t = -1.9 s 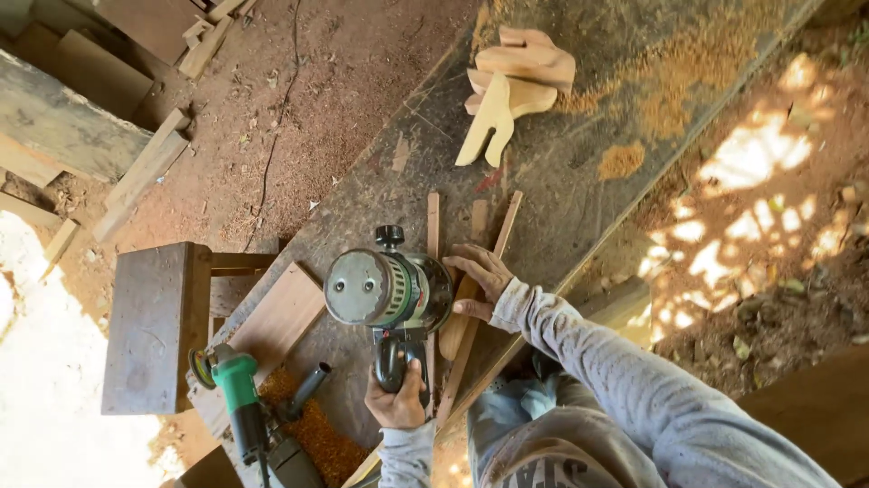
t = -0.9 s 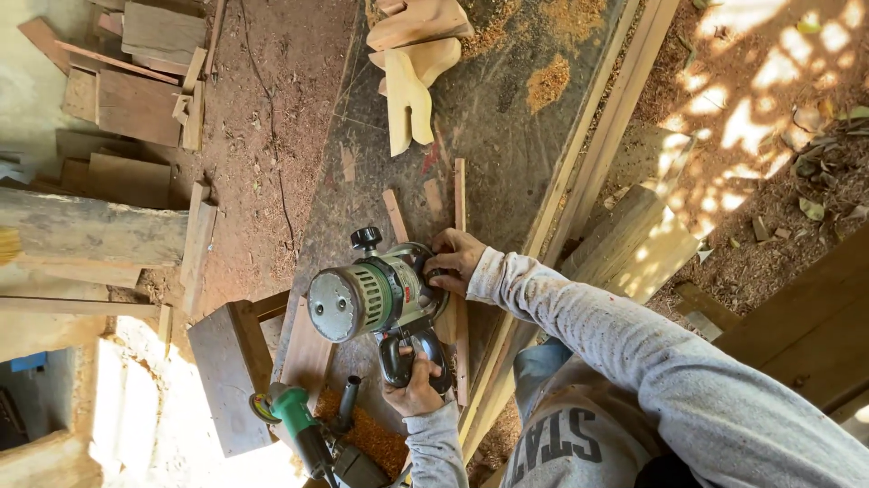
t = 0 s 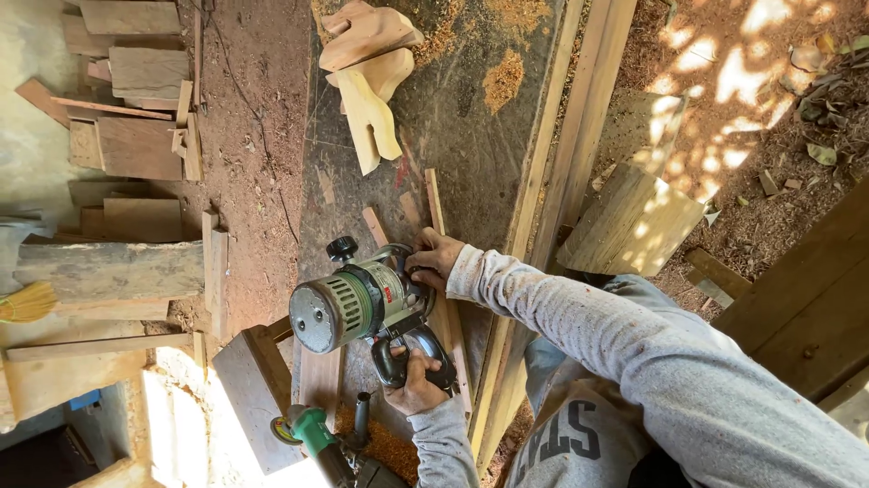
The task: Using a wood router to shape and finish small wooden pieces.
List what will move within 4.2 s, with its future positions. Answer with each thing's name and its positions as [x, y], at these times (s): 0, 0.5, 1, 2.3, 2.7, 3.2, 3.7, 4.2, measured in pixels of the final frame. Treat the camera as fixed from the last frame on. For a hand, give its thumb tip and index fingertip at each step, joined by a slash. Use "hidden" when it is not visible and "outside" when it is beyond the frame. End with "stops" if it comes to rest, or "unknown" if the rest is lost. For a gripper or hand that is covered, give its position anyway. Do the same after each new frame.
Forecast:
green wood router: [357, 301] [355, 303] [360, 303] [373, 338] [380, 341] [380, 354] [380, 364] [382, 368]
left hand: [415, 356]/[403, 349] [415, 355]/[403, 351] [419, 360]/[407, 355] [439, 393]/[424, 385] [443, 395]/[430, 388] [448, 401]/[433, 395] [451, 407]/[438, 400] [453, 412]/[440, 405]
right hand: [418, 273]/[410, 267] [418, 274]/[409, 267] [422, 278]/[412, 273] [416, 295]/[414, 287] [422, 293]/[404, 272] [408, 291]/[406, 268] [420, 299]/[401, 280] [422, 308]/[398, 281]

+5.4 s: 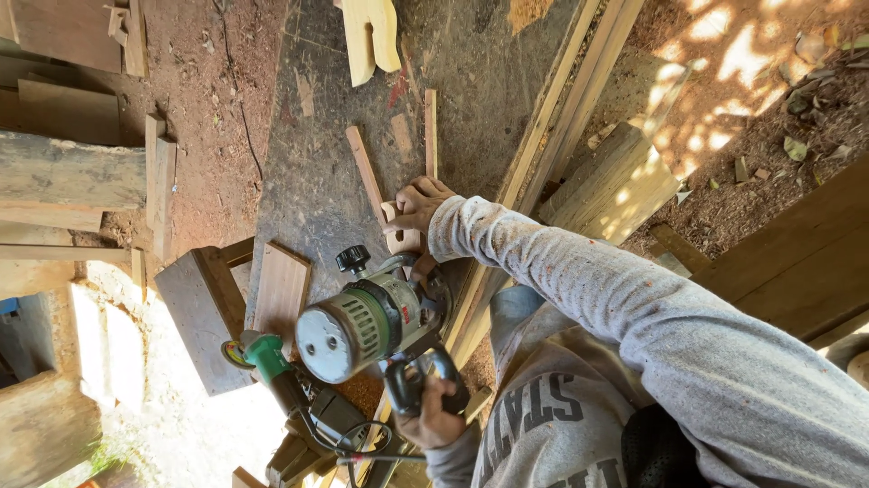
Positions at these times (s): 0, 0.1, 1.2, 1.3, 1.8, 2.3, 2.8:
green wood router: [367, 321] [359, 315] [317, 219] [321, 217] [330, 215] [324, 217] [310, 221]
brown carved wooden piece: [402, 233] [403, 235] [447, 230] [437, 217] [456, 191] [465, 208] [470, 190]
left hand: [427, 382]/[407, 371] [411, 381]/[391, 368] [302, 248]/[293, 246] [309, 247]/[300, 246] [315, 239]/[306, 237] [310, 243]/[301, 241] [299, 252]/[292, 248]
right hand: [416, 253]/[389, 227] [415, 262]/[391, 225] [422, 167]/[422, 164] [420, 155]/[423, 158] [436, 125]/[436, 125] [442, 147]/[440, 147] [469, 206]/[477, 141]

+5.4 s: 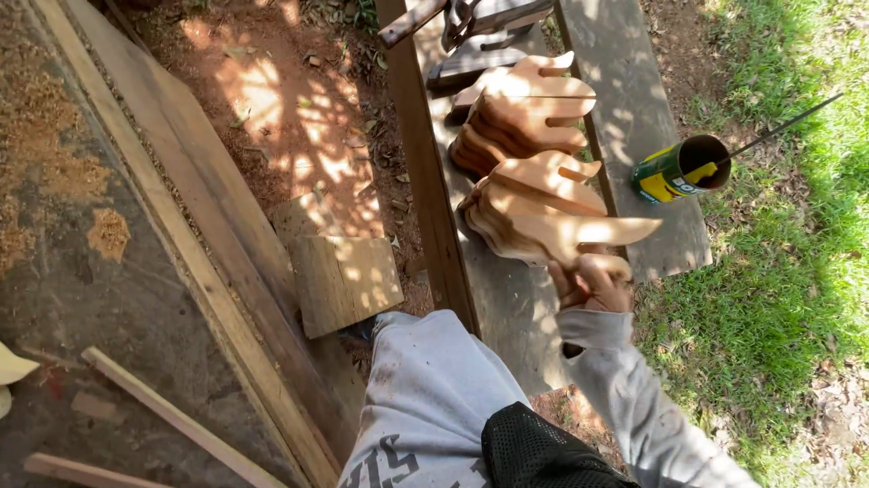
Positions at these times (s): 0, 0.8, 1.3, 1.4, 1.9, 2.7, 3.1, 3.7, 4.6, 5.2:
brown carved wooden piece: [570, 233] [585, 211] hidden hidden hidden hidden hidden hidden hidden hidden
pale yellow carved wooden piece: [14, 366] [14, 366] [14, 366] [14, 366] [205, 426] [240, 456] [233, 472] [212, 485] [221, 487] [221, 487]
right hand: [592, 258]/[601, 255] [547, 240]/[520, 265] [165, 341]/[139, 339] [105, 342]/[66, 355] [178, 435]/[182, 411] [227, 469]/[198, 455] [233, 445]/[195, 423] [207, 460]/[154, 419] [200, 442]/[175, 427] [203, 429]/[182, 426]

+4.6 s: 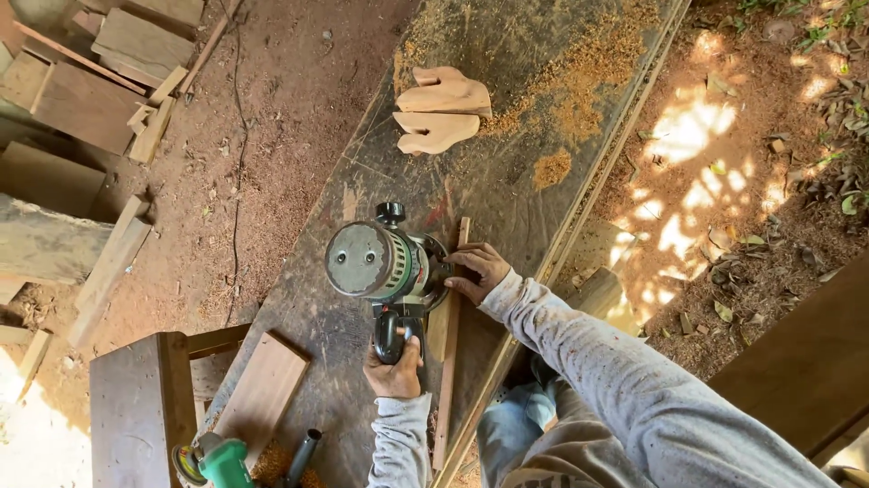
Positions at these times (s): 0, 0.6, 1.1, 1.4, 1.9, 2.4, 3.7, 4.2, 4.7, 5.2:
green wood router: [384, 266] [391, 264] [390, 256] [392, 254] [393, 253] [397, 252] [388, 258] [379, 273] [370, 280] [365, 291]
left hand: [412, 342]/[402, 335] [404, 342]/[398, 333] [400, 335]/[394, 326] [400, 333]/[394, 324] [399, 332]/[394, 323] [399, 332]/[394, 323] [399, 338]/[392, 328] [391, 351]/[385, 341] [387, 359]/[380, 349] [393, 370]/[385, 357]
right hand: [446, 283]/[446, 259] [455, 279]/[449, 265] [454, 276]/[450, 261] [455, 275]/[452, 258] [456, 277]/[453, 261] [459, 277]/[455, 262] [456, 282]/[453, 264] [455, 289]/[446, 275] [445, 296]/[435, 274] [440, 302]/[427, 276]

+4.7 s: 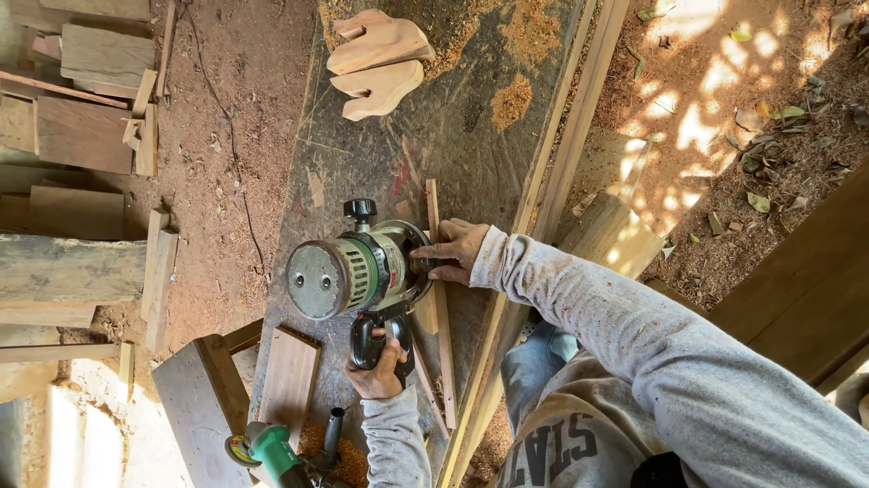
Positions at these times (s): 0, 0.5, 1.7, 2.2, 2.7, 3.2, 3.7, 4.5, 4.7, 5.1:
green wood router: [353, 272] [350, 285] [353, 314] [351, 313] [330, 311] [340, 329] [338, 337] [343, 338] [350, 322] [363, 298]
pale yellow carved wooden piece: [426, 309] [426, 309] [422, 249] [421, 249] [425, 279] [435, 268] [406, 282] [426, 303] [428, 313] [434, 327]
left hand: [392, 342]/[383, 333] [398, 353]/[387, 342] [415, 374]/[400, 366] [415, 374]/[399, 366] [359, 386]/[338, 373] [350, 397]/[340, 392] [359, 406]/[347, 398] [378, 400]/[362, 389] [394, 382]/[376, 375] [413, 360]/[398, 355]
right hand: [430, 273]/[415, 253] [425, 281]/[408, 256] [429, 301]/[410, 278] [427, 300]/[407, 277] [441, 299]/[407, 247] [449, 244]/[426, 226] [418, 316]/[394, 314] [434, 295]/[414, 263] [433, 303]/[405, 256] [427, 295]/[403, 261]

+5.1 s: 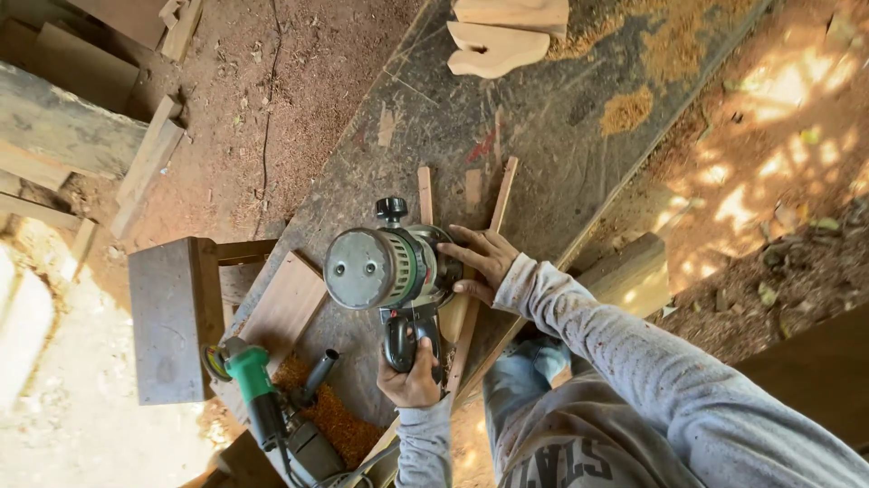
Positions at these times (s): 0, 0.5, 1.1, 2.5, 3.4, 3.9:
green wood router: [391, 268] [386, 271] [385, 264] [381, 283] [384, 317] [383, 332]
pale yellow carved wooden piece: [455, 319] [455, 319] [455, 319] [455, 319] [443, 254] [438, 255]
left hand: [423, 344]/[408, 335] [416, 348]/[408, 339] [402, 345]/[396, 332] [403, 363]/[395, 351] [417, 397]/[410, 382] [422, 410]/[412, 393]
right hand: [457, 285]/[444, 244] [456, 272]/[446, 259] [458, 274]/[451, 262] [457, 289]/[450, 274] [442, 287]/[435, 260] [436, 295]/[426, 247]

